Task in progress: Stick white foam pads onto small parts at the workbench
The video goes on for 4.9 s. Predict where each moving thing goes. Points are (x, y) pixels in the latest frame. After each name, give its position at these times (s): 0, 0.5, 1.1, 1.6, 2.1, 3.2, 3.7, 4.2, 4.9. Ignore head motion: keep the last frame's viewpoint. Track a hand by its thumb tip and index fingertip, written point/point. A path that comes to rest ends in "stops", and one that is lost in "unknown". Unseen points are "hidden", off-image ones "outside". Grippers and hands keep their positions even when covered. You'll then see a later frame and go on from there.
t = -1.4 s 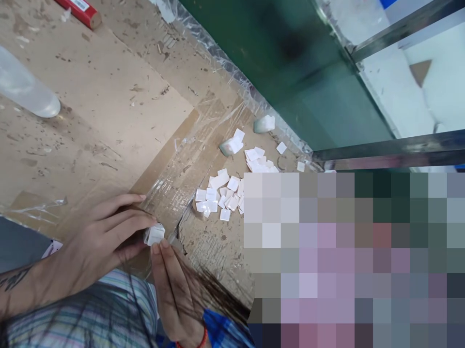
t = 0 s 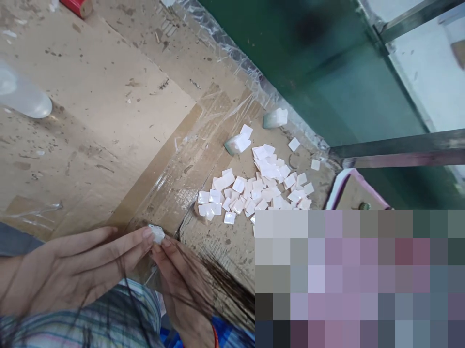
left hand: (109, 276)/(152, 258) (107, 277)/(154, 260) (113, 279)/(145, 260) (118, 269)/(149, 257) (123, 269)/(152, 255) (116, 255)/(144, 252) (110, 252)/(139, 249) (102, 258)/(134, 251) (126, 242)/(146, 245)
right hand: (165, 267)/(152, 249) (168, 276)/(152, 253) (168, 257)/(174, 244) (159, 242)/(163, 235) (156, 251)/(161, 231) unknown

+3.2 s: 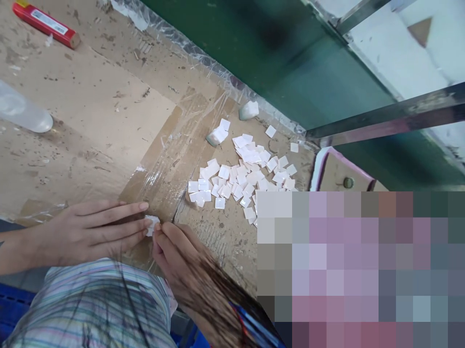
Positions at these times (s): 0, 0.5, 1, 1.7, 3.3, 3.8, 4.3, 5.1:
small white square part with yellow center: (151, 226) (151, 226) (151, 225) (150, 227) outside outside outside outside
white square foam pad: (152, 225) (152, 225) (152, 224) (150, 225) outside outside outside outside
left hand: (119, 240)/(144, 238) (114, 239)/(140, 237) (108, 247)/(136, 240) (128, 232)/(146, 233) unknown

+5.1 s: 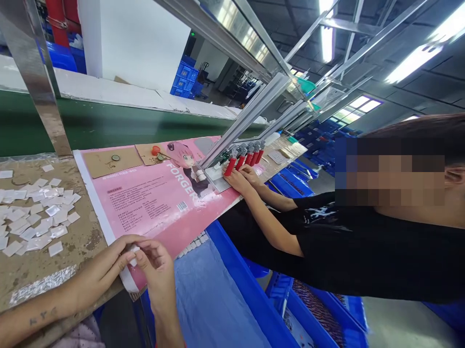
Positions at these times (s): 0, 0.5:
right hand: (134, 250)/(137, 246) (148, 243)/(141, 243)

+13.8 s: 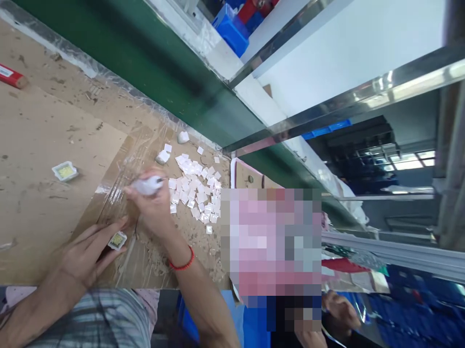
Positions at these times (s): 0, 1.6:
translucent glue bottle: (147, 186) (136, 178)
small white square part with yellow center: (117, 241) (126, 252)
left hand: (122, 247)/(125, 222) (132, 254)/(128, 245)

